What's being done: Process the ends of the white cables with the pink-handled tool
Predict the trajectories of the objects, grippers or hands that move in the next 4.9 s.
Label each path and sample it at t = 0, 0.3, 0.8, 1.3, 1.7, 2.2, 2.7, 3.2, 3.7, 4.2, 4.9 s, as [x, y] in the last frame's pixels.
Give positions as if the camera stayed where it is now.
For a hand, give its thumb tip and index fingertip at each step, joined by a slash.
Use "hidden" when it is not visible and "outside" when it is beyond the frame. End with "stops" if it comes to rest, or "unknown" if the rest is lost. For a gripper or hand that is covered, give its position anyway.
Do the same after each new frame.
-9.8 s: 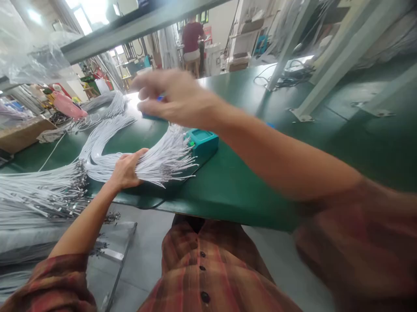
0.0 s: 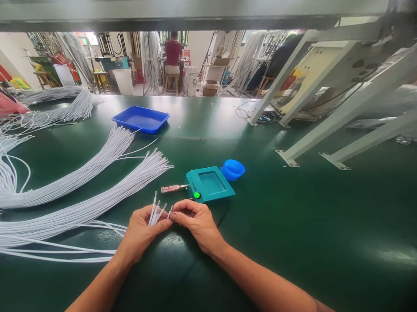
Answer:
small bunch of white cables: [154, 218] [153, 218] [148, 218] [150, 218] [149, 215] [147, 213] [146, 213] [148, 212] [146, 215] [145, 219] [144, 216]
pink-handled tool: [170, 189] [170, 189] [170, 189] [170, 189] [170, 189] [168, 190] [167, 194] [166, 201] stops
left hand: [171, 221]/[166, 221] [171, 220]/[166, 220] [164, 213]/[163, 219] [165, 218]/[164, 223] [162, 209]/[162, 217] [160, 205]/[161, 195] [159, 206]/[156, 200] [162, 209]/[158, 205] [158, 211]/[157, 205] [160, 213]/[164, 216] [157, 211]/[158, 209]
right hand: [170, 216]/[173, 213] [169, 214]/[171, 214] [166, 220]/[166, 200] [165, 212]/[167, 213] [167, 205]/[164, 213] [182, 191]/[175, 189] [175, 192]/[176, 197] [173, 198]/[173, 199] [183, 182]/[180, 166] [164, 205]/[163, 199] [159, 206]/[161, 201]

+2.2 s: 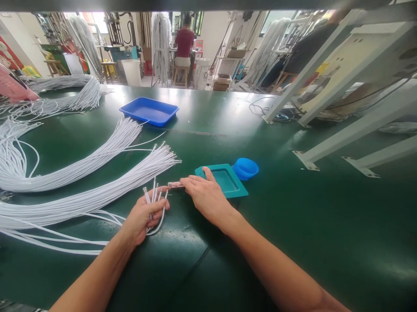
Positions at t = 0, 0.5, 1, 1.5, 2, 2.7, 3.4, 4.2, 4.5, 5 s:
small bunch of white cables: [153, 206] [152, 207] [153, 206] [151, 209] [152, 213] [150, 210] [148, 210] [149, 210] [145, 207] [154, 212]
pink-handled tool: [175, 185] [175, 189] [174, 196] stops
left hand: [167, 200]/[168, 189] [165, 201]/[163, 194] [168, 204]/[164, 200] [164, 206]/[163, 199] [167, 208]/[171, 211] [164, 205]/[164, 204] [163, 205]/[163, 210] [164, 207]/[164, 211] [161, 202]/[160, 204] [170, 214]/[169, 216]
right hand: [189, 186]/[182, 185] [182, 187]/[183, 193] [181, 193]/[180, 194] [191, 178]/[190, 160] [172, 200]/[171, 194] [167, 201]/[168, 196] [170, 198]/[167, 195] [165, 203]/[168, 200] [167, 200]/[165, 187] [176, 208]/[178, 214]

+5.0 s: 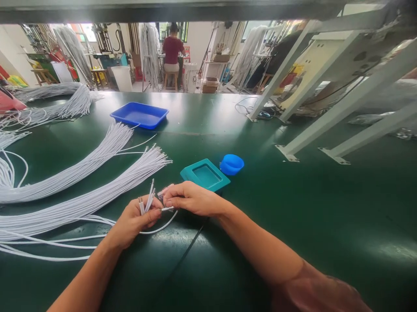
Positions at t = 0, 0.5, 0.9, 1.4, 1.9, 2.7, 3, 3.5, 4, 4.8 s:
small bunch of white cables: [146, 209] [140, 206] [140, 206] [142, 206] [141, 206] [139, 204] [140, 205] [144, 205] [147, 206] [142, 207]
left hand: [162, 210]/[161, 212] [155, 199]/[155, 203] [154, 200]/[155, 199] [154, 203]/[156, 187] [155, 202]/[155, 184] [152, 197]/[153, 199] [155, 199]/[155, 202] [158, 198]/[158, 190] [161, 202]/[158, 197] [156, 202]/[156, 194]
right hand: [167, 203]/[169, 209] [158, 193]/[157, 195] [157, 193]/[157, 194] [157, 195]/[157, 196] [158, 191]/[158, 193] [161, 195]/[159, 198] [159, 194]/[156, 197] [176, 191]/[169, 188] [173, 188]/[175, 194] [178, 177]/[177, 161]

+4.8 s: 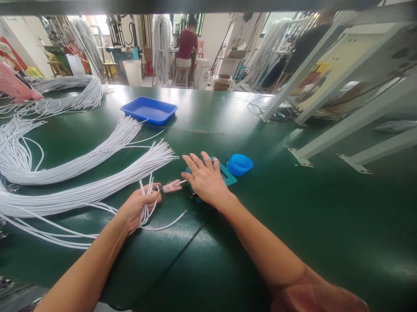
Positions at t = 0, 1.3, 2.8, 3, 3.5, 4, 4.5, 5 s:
small bunch of white cables: [147, 198] [145, 197] [151, 196] [145, 195] [151, 205] [148, 198] stops
left hand: [161, 194]/[161, 187] [159, 194]/[161, 185] [165, 195]/[162, 188] [160, 194]/[160, 186] [166, 206]/[169, 209] [162, 197]/[160, 193] [162, 198]/[161, 200] [160, 195]/[160, 198]
right hand: [184, 172]/[184, 157] [170, 191]/[165, 193] [182, 174]/[182, 157] [185, 171]/[185, 157] [160, 196]/[162, 197] [163, 190]/[164, 189] [164, 199]/[161, 185] [162, 188]/[160, 189]

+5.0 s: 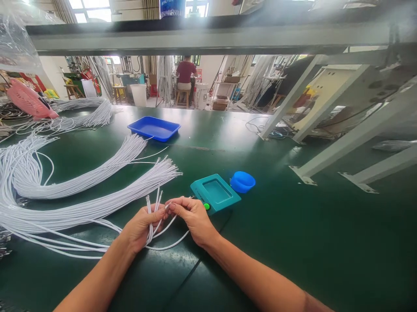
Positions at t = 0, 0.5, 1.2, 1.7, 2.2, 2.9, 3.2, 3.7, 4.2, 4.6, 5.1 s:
left hand: [167, 211]/[166, 214] [169, 209]/[165, 212] [169, 210]/[166, 212] [170, 211]/[169, 206] [170, 212]/[167, 204] [171, 212]/[167, 205] [166, 210]/[167, 203] [172, 211]/[174, 215] [168, 211]/[169, 209] [170, 216]/[169, 218] [169, 210]/[169, 215]
right hand: [170, 205]/[166, 206] [173, 207]/[169, 210] [175, 209]/[174, 213] [175, 204]/[174, 211] [182, 204]/[181, 205] [190, 188]/[190, 173] [192, 186]/[189, 176] [173, 203]/[173, 204] [172, 203]/[170, 201] [172, 211]/[170, 210] [174, 202]/[171, 207]

